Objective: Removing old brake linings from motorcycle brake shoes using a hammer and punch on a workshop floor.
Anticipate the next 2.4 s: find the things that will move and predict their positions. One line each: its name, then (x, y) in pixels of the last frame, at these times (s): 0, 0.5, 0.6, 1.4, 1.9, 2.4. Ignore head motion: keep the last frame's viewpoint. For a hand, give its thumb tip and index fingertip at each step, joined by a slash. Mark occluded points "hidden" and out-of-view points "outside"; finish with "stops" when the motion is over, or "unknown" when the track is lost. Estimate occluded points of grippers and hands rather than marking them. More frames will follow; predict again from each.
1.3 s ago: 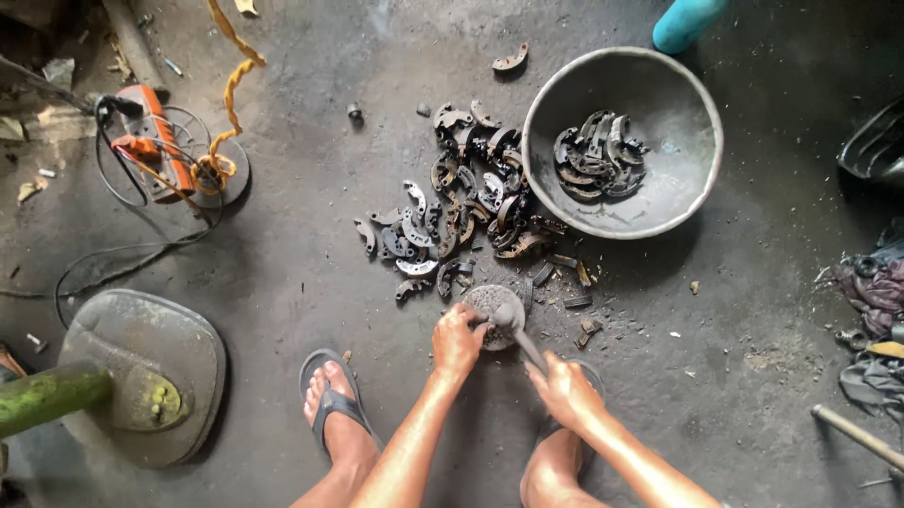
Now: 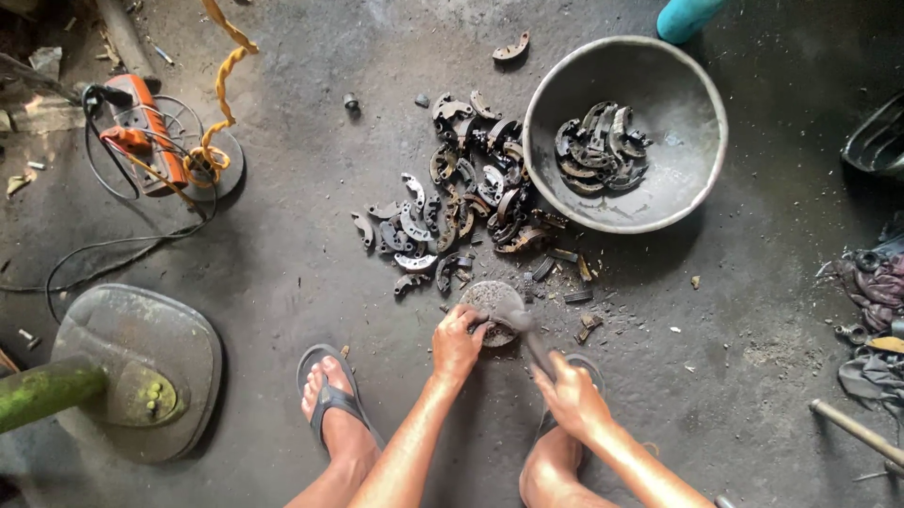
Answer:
metal hammer: (535, 347) (572, 327) (570, 330) (572, 332) (611, 318) (601, 301)
dark curved brake shoe: (483, 323) (482, 325) (479, 332) (454, 310) (491, 320) (493, 330)
left hand: (486, 327)/(481, 317) (490, 325)/(485, 313) (489, 330)/(485, 317) (448, 319)/(449, 296) (495, 325)/(485, 306) (478, 323)/(473, 289)
right hand: (537, 365)/(545, 362) (566, 353)/(577, 359) (566, 356)/(576, 362) (569, 360)/(579, 369) (612, 343)/(635, 346) (607, 329)/(625, 332)

